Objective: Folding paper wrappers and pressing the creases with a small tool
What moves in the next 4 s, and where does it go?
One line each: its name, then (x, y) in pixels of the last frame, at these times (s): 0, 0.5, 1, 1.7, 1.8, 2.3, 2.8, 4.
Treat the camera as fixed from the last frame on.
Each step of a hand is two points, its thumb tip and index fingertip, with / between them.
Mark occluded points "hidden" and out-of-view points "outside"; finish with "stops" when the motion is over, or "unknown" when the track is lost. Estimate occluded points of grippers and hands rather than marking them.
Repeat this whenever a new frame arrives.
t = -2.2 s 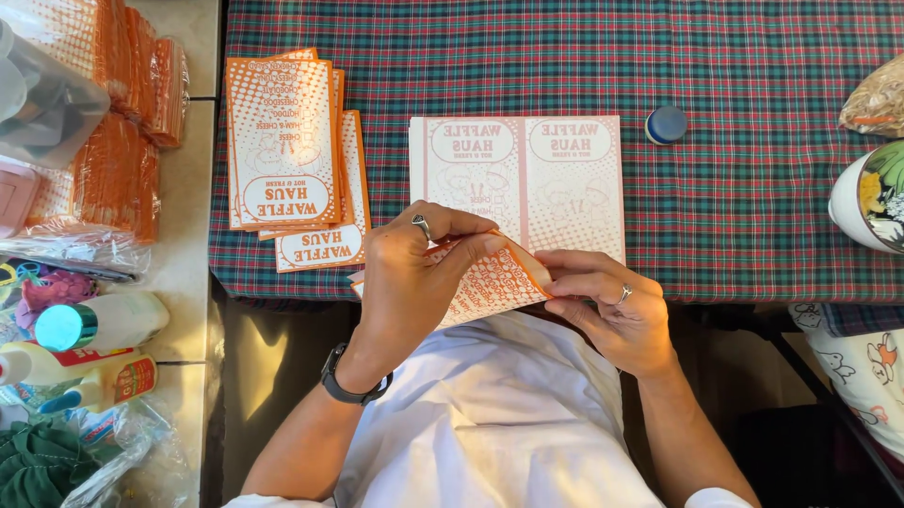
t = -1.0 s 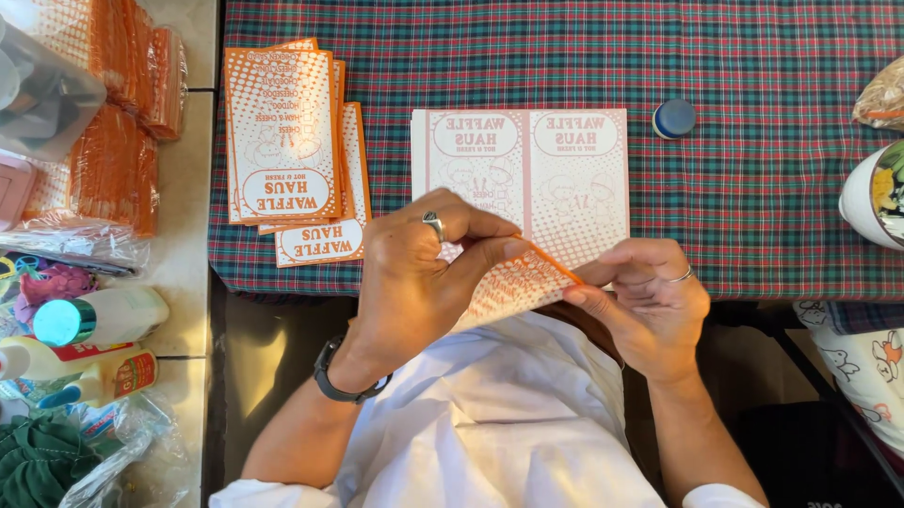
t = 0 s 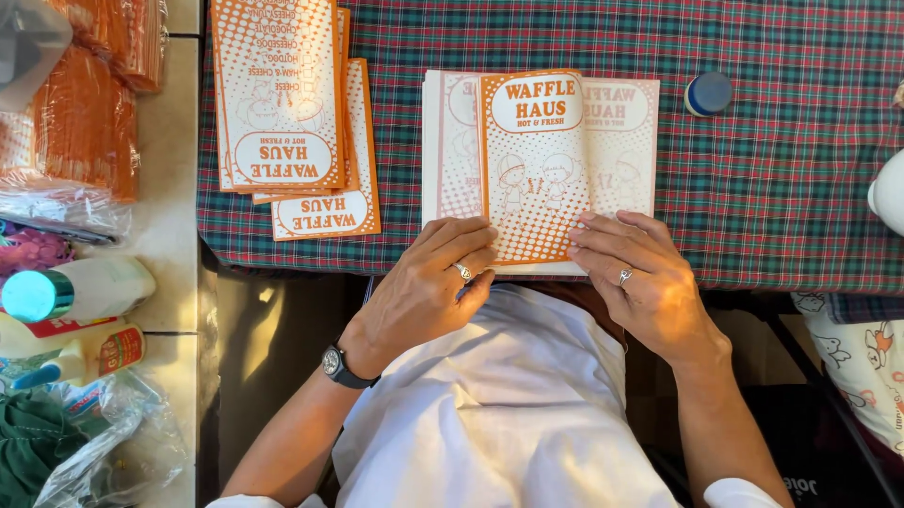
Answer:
small round blue-lidded jar: (708, 95) (708, 95) (708, 95) (708, 95) (708, 95) (527, 252) (582, 235) (586, 250)
left hand: (498, 261)/(502, 259) (501, 258)/(496, 260) (501, 260)/(497, 260) (499, 240)/(509, 228) (502, 243)/(511, 227) (500, 251)/(508, 232) (495, 247)/(532, 239) (502, 256)/(508, 192)
right hand: (580, 258)/(570, 260) (580, 257)/(573, 261) (579, 256)/(571, 262) (657, 164)/(656, 160) (682, 127)/(703, 108) (513, 264)/(518, 232) (561, 249)/(574, 215) (558, 265)/(582, 232)

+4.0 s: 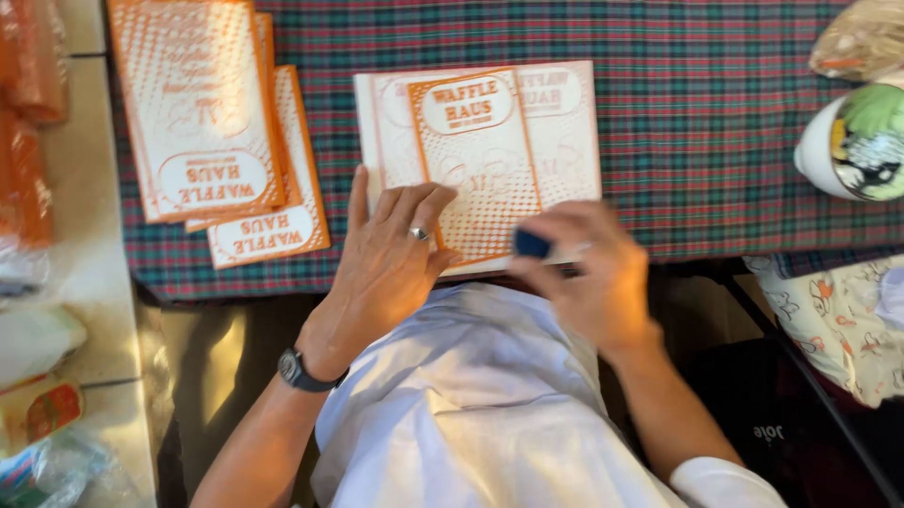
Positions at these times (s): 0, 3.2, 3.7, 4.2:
folded orange Waffle Haus wrapper: (477, 169) (183, 112) stops
small round blue-lidded jar: (533, 243) (640, 172) stops
left hand: (455, 257)/(452, 192) (431, 241)/(413, 197) (466, 266)/(449, 234) (407, 289)/(361, 212)

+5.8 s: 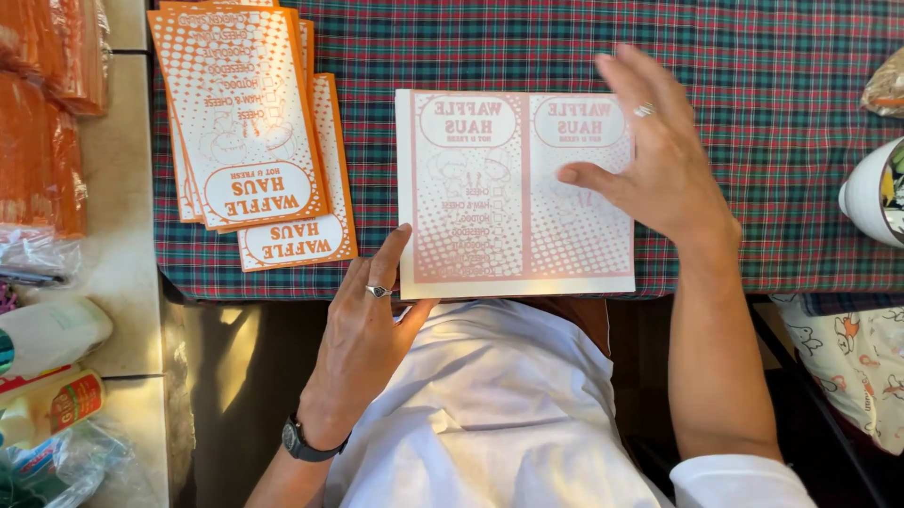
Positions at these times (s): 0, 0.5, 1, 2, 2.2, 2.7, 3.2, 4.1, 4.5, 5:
left hand: (434, 293)/(400, 230) (436, 290)/(414, 225) (441, 291)/(419, 245) (446, 296)/(426, 271) stops
right hand: (565, 178)/(605, 64) (606, 297)/(627, 235) (605, 294)/(627, 242) (601, 289)/(631, 263) (601, 290)/(632, 264) (627, 334)/(637, 320) (606, 325)/(606, 316) (508, 286)/(514, 272) (509, 287)/(512, 272) (514, 276)/(515, 268)

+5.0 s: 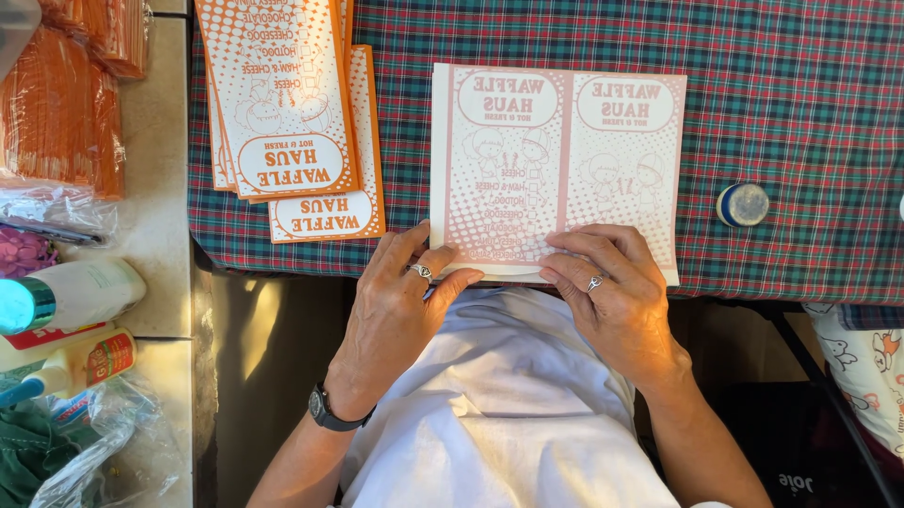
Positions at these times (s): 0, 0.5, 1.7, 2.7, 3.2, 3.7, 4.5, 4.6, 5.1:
left hand: (475, 277)/(452, 253) (469, 263)/(451, 253) (453, 267)/(437, 260) (452, 246)/(434, 257) (470, 264)/(469, 265) (486, 295)/(504, 263) (503, 323)/(561, 260) (505, 333)/(563, 260) (491, 290)/(566, 258)
right hand: (542, 267)/(545, 258) (535, 266)/(540, 269) (538, 265)/(543, 270) (537, 249)/(546, 251) (537, 254)/(546, 253) (559, 255)/(567, 258) (585, 260)/(599, 255) (583, 259)/(596, 255) (607, 261)/(621, 257)

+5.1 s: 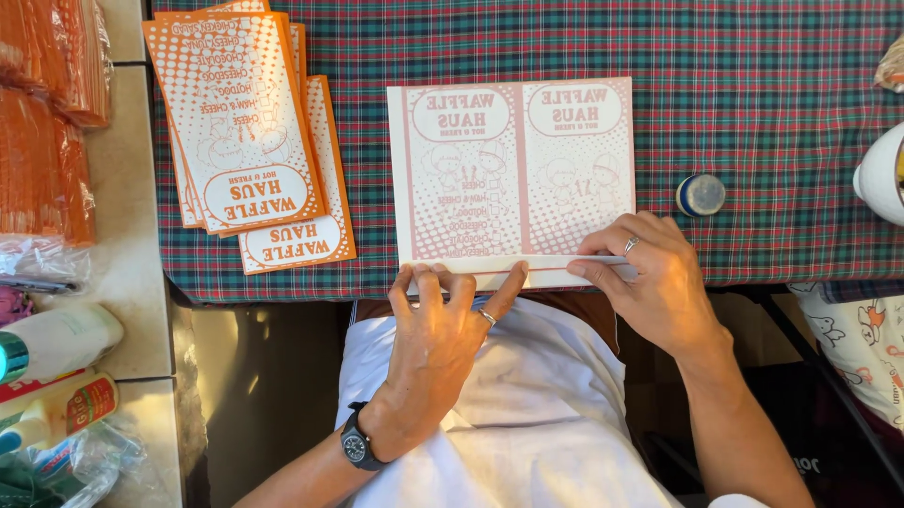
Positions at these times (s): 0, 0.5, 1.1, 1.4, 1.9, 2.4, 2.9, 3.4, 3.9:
small round blue-lidded jar: (699, 195) (699, 195) (699, 195) (699, 195) (661, 217) (629, 263) (605, 264) (544, 269) (497, 269)
left hand: (462, 301)/(529, 263) (459, 300)/(528, 263) (451, 295)/(528, 264) (445, 298)/(528, 263) (458, 302)/(526, 263) (462, 306)/(521, 262) (478, 318)/(520, 264) (463, 298)/(486, 268) (451, 289)/(452, 263)
right hand: (569, 263)/(584, 258) (577, 261)/(593, 257) (595, 255)/(620, 232) (637, 251)/(641, 233) (635, 234)/(656, 222) (593, 281)/(612, 261) (572, 277)/(593, 256) (526, 284)/(537, 262) (475, 288)/(481, 252)

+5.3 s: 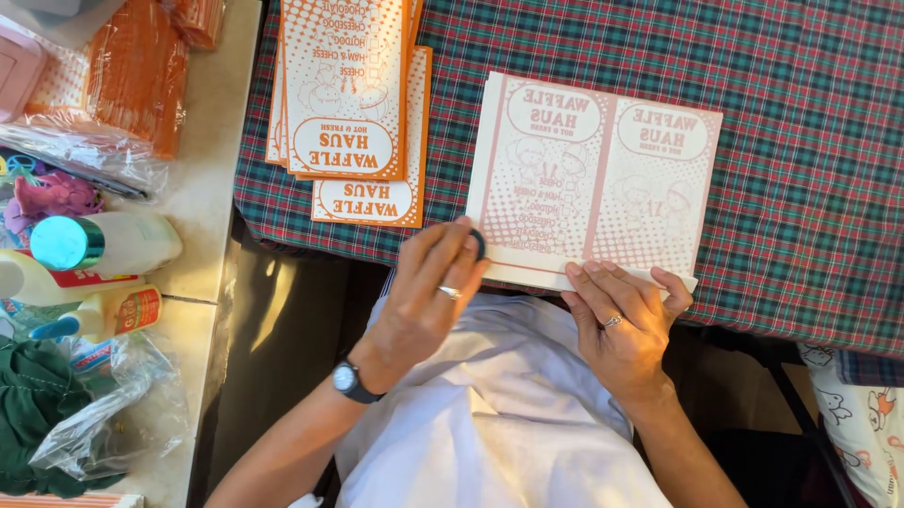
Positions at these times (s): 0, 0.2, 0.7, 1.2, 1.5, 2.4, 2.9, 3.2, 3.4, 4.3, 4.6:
small round blue-lidded jar: (475, 244) (469, 228) (505, 252) (444, 215) (411, 194) stops
pale two-panel Waffle Haus wrapper sheet: (595, 183) (595, 182) (595, 177) (599, 180) (601, 179) (584, 194) (568, 169) (576, 156) (582, 158) (576, 157) (574, 157)
left hand: (486, 257)/(476, 243) (488, 244)/(479, 231) (524, 262)/(530, 247) (435, 203)/(440, 196) (473, 240)/(478, 254) (483, 263)/(522, 238) (551, 269)/(569, 258) (580, 265)/(588, 249) (585, 267)/(592, 255) (629, 270)/(604, 261) (627, 268)/(602, 264)
right hand: (567, 288)/(571, 268) (568, 288)/(572, 270) (569, 284)/(571, 270) (567, 289)/(571, 269) (565, 288)/(573, 266) (587, 268)/(565, 280) (653, 232)/(634, 231) (648, 283)/(656, 273) (651, 282)/(653, 279) (657, 274)/(659, 271) (654, 271)/(656, 274)

